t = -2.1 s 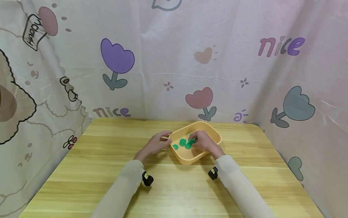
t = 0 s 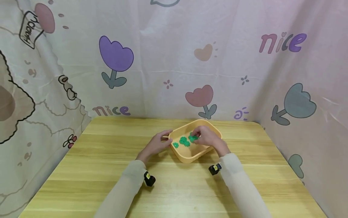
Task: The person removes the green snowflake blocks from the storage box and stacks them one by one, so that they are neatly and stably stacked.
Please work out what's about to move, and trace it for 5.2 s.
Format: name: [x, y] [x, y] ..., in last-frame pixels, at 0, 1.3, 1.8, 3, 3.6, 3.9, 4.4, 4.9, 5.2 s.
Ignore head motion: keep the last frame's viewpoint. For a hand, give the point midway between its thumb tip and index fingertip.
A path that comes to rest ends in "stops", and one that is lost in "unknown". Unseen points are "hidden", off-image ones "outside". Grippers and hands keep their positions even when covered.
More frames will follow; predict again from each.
green snowflake block: [192, 139] [226, 151] [228, 156] stops
right hand: [190, 141] [223, 154] [225, 159] [210, 141] [188, 140] [184, 143] [183, 146] stops

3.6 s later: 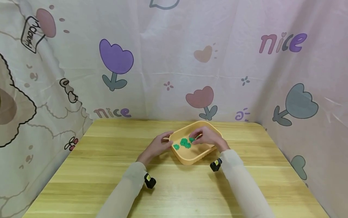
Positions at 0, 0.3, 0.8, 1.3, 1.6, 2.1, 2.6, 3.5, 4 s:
green snowflake block: [188, 146] [188, 146] [187, 145] [187, 145] [187, 145] [188, 143] [192, 141] [216, 146] [224, 150]
right hand: [188, 141] [185, 145] [184, 147] [184, 148] [184, 148] [184, 146] [188, 144] [212, 149] [221, 153]

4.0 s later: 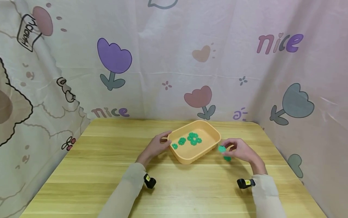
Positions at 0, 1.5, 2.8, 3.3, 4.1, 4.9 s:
green snowflake block: [222, 149] [227, 157] stops
right hand: [219, 152] [224, 159] [224, 159] [225, 159] [224, 159] [222, 149]

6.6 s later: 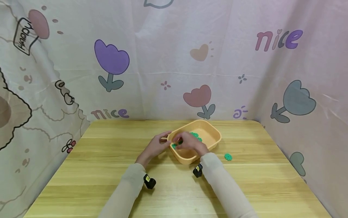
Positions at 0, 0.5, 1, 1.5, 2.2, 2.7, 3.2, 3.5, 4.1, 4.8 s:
green snowflake block: [175, 147] [175, 147] [177, 148] [180, 145] [194, 141] [206, 141] [220, 145] [226, 148] [229, 154] [228, 156]
right hand: [170, 147] [171, 150] [173, 152] [176, 149] [191, 144] [203, 144] [217, 147] [223, 151] [226, 156] [225, 158]

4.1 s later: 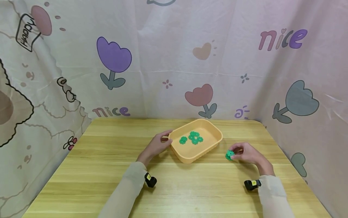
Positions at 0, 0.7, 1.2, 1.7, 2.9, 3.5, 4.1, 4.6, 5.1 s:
right hand: [227, 156] [226, 158] [226, 158] [226, 159] [226, 153] [225, 148] [203, 137] [188, 139] [180, 139]

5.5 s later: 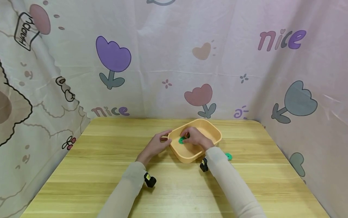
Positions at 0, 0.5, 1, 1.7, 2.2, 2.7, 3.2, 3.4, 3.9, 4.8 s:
green snowflake block: [183, 139] [183, 139] [185, 139] [186, 141] [187, 141] [193, 140] [205, 140] [210, 139] [222, 143] [231, 151]
right hand: [178, 141] [178, 141] [181, 143] [183, 143] [183, 143] [190, 142] [202, 142] [207, 142] [220, 145] [228, 153]

